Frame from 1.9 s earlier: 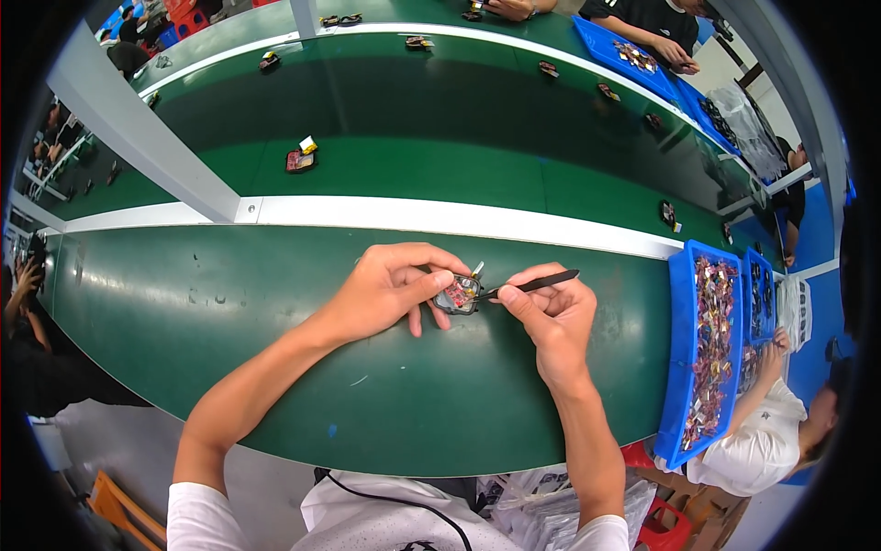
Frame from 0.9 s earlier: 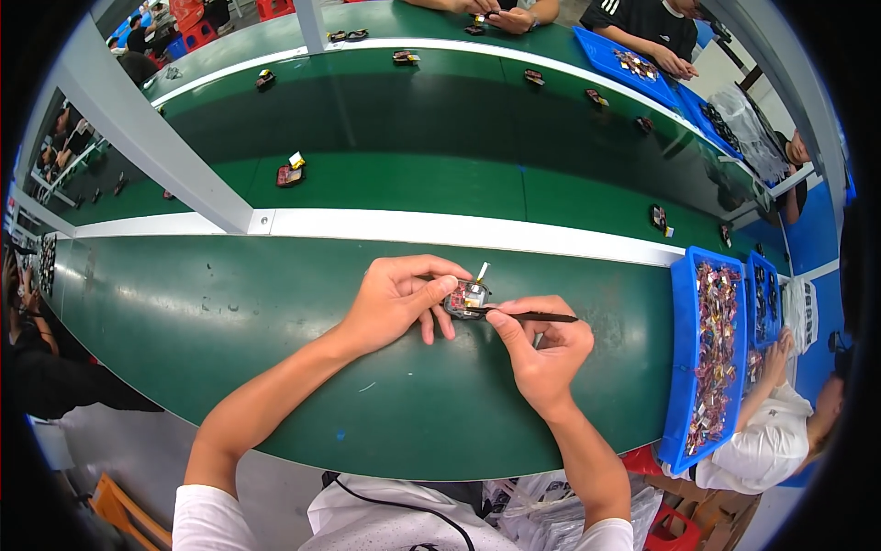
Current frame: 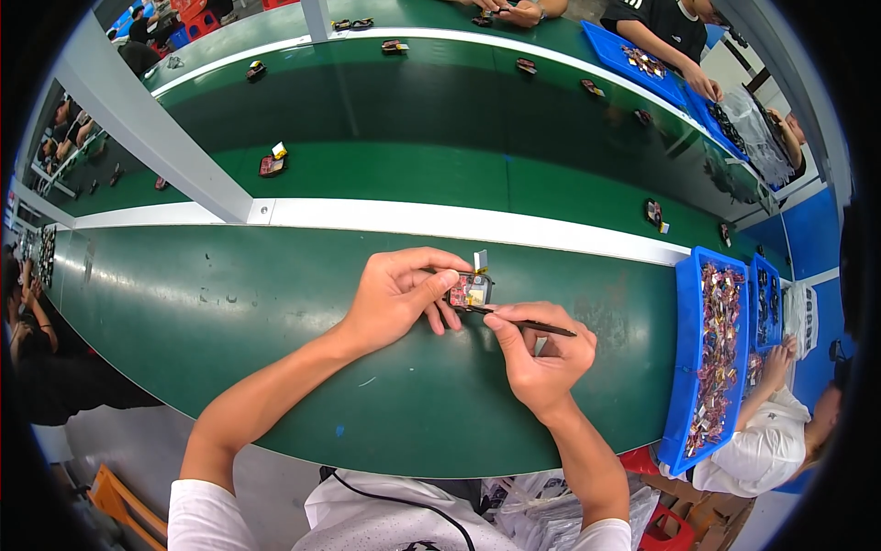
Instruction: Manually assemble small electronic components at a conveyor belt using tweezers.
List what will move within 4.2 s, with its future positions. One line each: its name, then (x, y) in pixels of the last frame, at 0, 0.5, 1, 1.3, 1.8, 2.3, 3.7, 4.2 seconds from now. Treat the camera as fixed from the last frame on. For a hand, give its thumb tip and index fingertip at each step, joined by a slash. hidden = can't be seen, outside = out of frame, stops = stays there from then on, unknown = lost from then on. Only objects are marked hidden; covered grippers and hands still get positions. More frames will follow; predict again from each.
black tweezers: (523, 322) (522, 320) (521, 318) (511, 326) (508, 346) (488, 361) (488, 346) (508, 317)
left hand: (452, 276)/(467, 270) (453, 279)/(467, 280) (450, 276)/(462, 279) (451, 275)/(464, 279) (460, 298)/(472, 280) (457, 294)/(463, 278) (455, 291)/(456, 287) (465, 283)/(468, 277)
right hand: (494, 314)/(503, 311) (487, 314)/(498, 310) (489, 315)/(499, 308) (481, 321)/(491, 317) (479, 324)/(479, 327) (477, 337)/(465, 331) (472, 326)/(470, 324) (484, 310)/(486, 310)

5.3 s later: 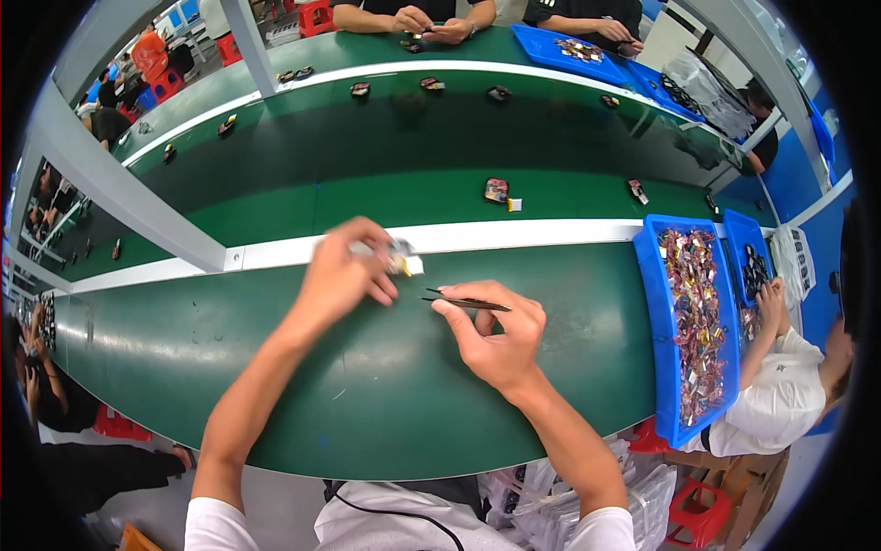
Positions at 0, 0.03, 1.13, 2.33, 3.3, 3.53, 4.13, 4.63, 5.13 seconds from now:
black tweezers: (465, 302) (467, 301) (438, 324) (486, 285) (483, 284) (484, 283) (479, 304) stops
small black electronic module with battery: (392, 256) (380, 238) (207, 201) stops
small black electronic module with battery: (497, 190) (497, 190) (471, 192) (413, 289) (420, 290) stops
left hand: (390, 257)/(395, 252) (374, 236)/(379, 231) (463, 182)/(461, 176) (416, 286)/(421, 275) (419, 290)/(424, 275) (417, 283)/(425, 275) (415, 279)/(426, 276) stops
right hand: (445, 303)/(449, 297) (443, 303)/(448, 297) (418, 318)/(427, 315) (457, 293)/(467, 287) (458, 293)/(462, 286) (459, 294)/(461, 285) (451, 301)/(457, 299) stops

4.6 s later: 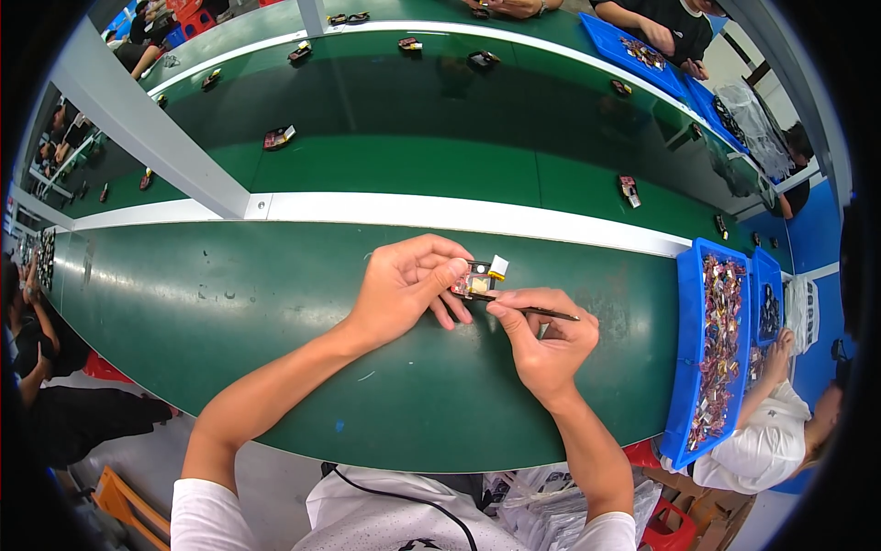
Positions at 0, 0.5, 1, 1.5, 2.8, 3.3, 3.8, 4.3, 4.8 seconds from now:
black tweezers: (530, 310) (529, 303) (520, 314) (520, 326) (490, 307) (494, 308) (542, 276) stops
small black electronic module with battery: (475, 280) (470, 281) (472, 284) (475, 286) (343, 134) stops
small black electronic module with battery: (629, 189) (629, 189) (629, 189) (629, 189) (629, 189) (547, 172) (470, 243) (480, 265) (484, 269)
left hand: (460, 263)/(469, 260) (457, 263)/(464, 263) (459, 267)/(467, 264) (464, 272)/(471, 265) (482, 101)/(477, 101) (554, 153)/(545, 150) (468, 227)/(470, 224) (470, 254)/(473, 248) (475, 258)/(475, 253)
right hand: (498, 299)/(505, 296) (496, 298)/(504, 295) (490, 306)/(499, 302) (486, 311)/(491, 315) (479, 296)/(487, 295) (473, 297)/(482, 295) (513, 275)/(519, 268) stops

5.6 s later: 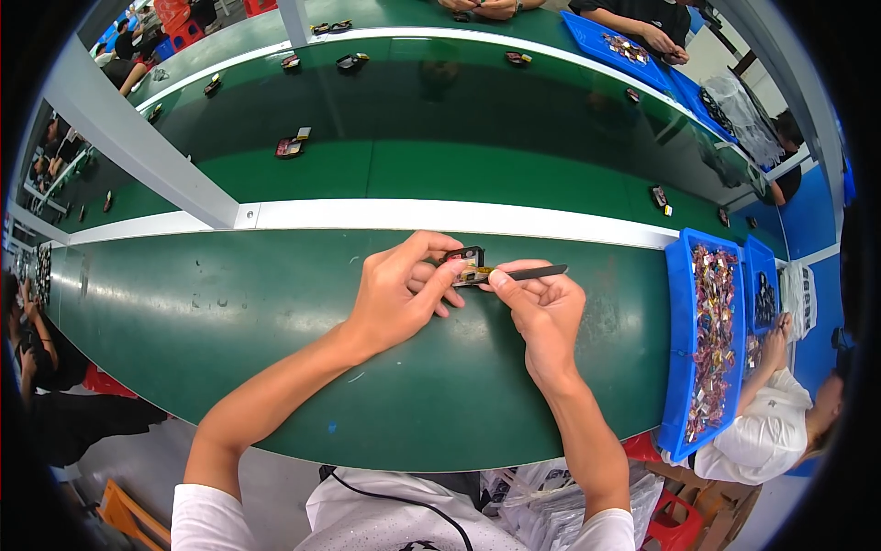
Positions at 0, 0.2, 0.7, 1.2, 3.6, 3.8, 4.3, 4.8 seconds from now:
black tweezers: (524, 274) (525, 275) (526, 293) (521, 297) (488, 300) (477, 310) (472, 308) (518, 278)
small black electronic module with battery: (467, 266) (468, 268) (471, 272) (468, 274) (342, 149) stops
small black electronic module with battery: (659, 197) (659, 197) (659, 197) (659, 197) (659, 197) (659, 197) (593, 179) (468, 242)
left hand: (461, 266)/(459, 251) (456, 264)/(458, 250) (455, 257)/(465, 254) (455, 259)/(466, 255) (465, 116)/(462, 108) (582, 156)/(570, 156) (587, 169)/(571, 169) (457, 228)/(452, 229)
right hand: (498, 277)/(498, 270) (499, 278)/(499, 270) (494, 286)/(501, 283) (489, 289)/(495, 288) (467, 292)/(476, 291) (458, 298)/(466, 296) (455, 299)/(464, 297) (488, 281)/(496, 277)

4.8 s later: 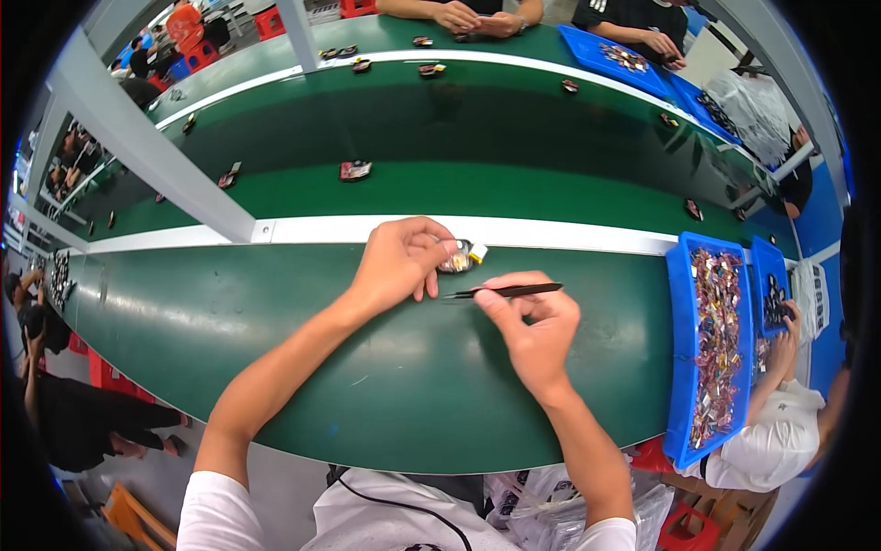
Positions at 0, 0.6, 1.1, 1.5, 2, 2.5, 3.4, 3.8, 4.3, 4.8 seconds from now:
black tweezers: (509, 291) (504, 294) (511, 286) (510, 289) (511, 297) (507, 303) (500, 308) (498, 316) stops
small black electronic module with battery: (456, 256) (432, 275) (432, 279) (434, 281) (433, 278) (434, 278) (434, 280) (435, 280) stops
left hand: (453, 245)/(450, 246) (449, 276)/(450, 269) (452, 282)/(458, 273) (453, 284)/(457, 275) (451, 274)/(459, 273) (448, 276)/(458, 272) stops
right hand: (481, 294)/(488, 290) (482, 295)/(490, 290) (490, 291)/(493, 284) (486, 292)/(490, 286) (484, 298)/(492, 290) (479, 300)/(486, 295) (472, 305)/(479, 296) (469, 309)/(479, 302) stops

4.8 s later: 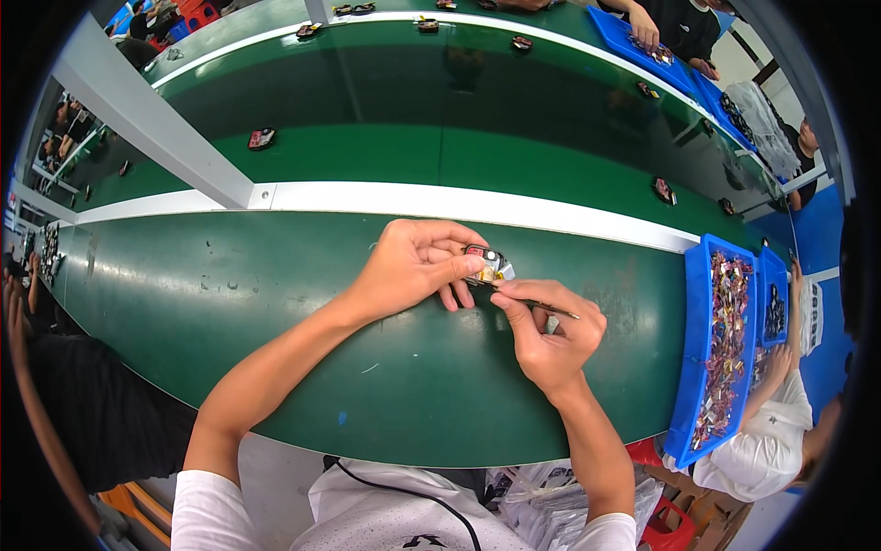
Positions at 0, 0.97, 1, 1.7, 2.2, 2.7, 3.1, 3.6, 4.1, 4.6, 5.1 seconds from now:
black tweezers: (531, 303) (526, 307) (527, 307) (516, 310) (539, 284) (500, 301) (491, 302) (522, 277) (540, 273) stops
small black electronic module with battery: (483, 264) (483, 266) (483, 267) (481, 272) (426, 155) (347, 123) stops
small black electronic module with battery: (663, 190) (663, 190) (663, 190) (663, 190) (663, 190) (663, 190) (665, 185) (571, 232) (476, 253) (484, 260) (485, 260)
left hand: (477, 258)/(485, 251) (481, 269)/(484, 257) (480, 269)/(484, 258) (478, 278)/(478, 267) (429, 158)/(429, 151) (550, 124)/(544, 123) (609, 161)/(591, 160) (491, 195)/(483, 199) (473, 241)/(472, 238) (476, 247)/(476, 242) (479, 254)/(478, 245)
right hand: (500, 293)/(509, 289) (495, 294)/(499, 293) (494, 294)/(498, 293) (490, 299)/(493, 297) (513, 277)/(524, 275) (483, 291)/(493, 287) (478, 292)/(485, 288) (495, 281)/(506, 277) (515, 272)/(525, 264) stops

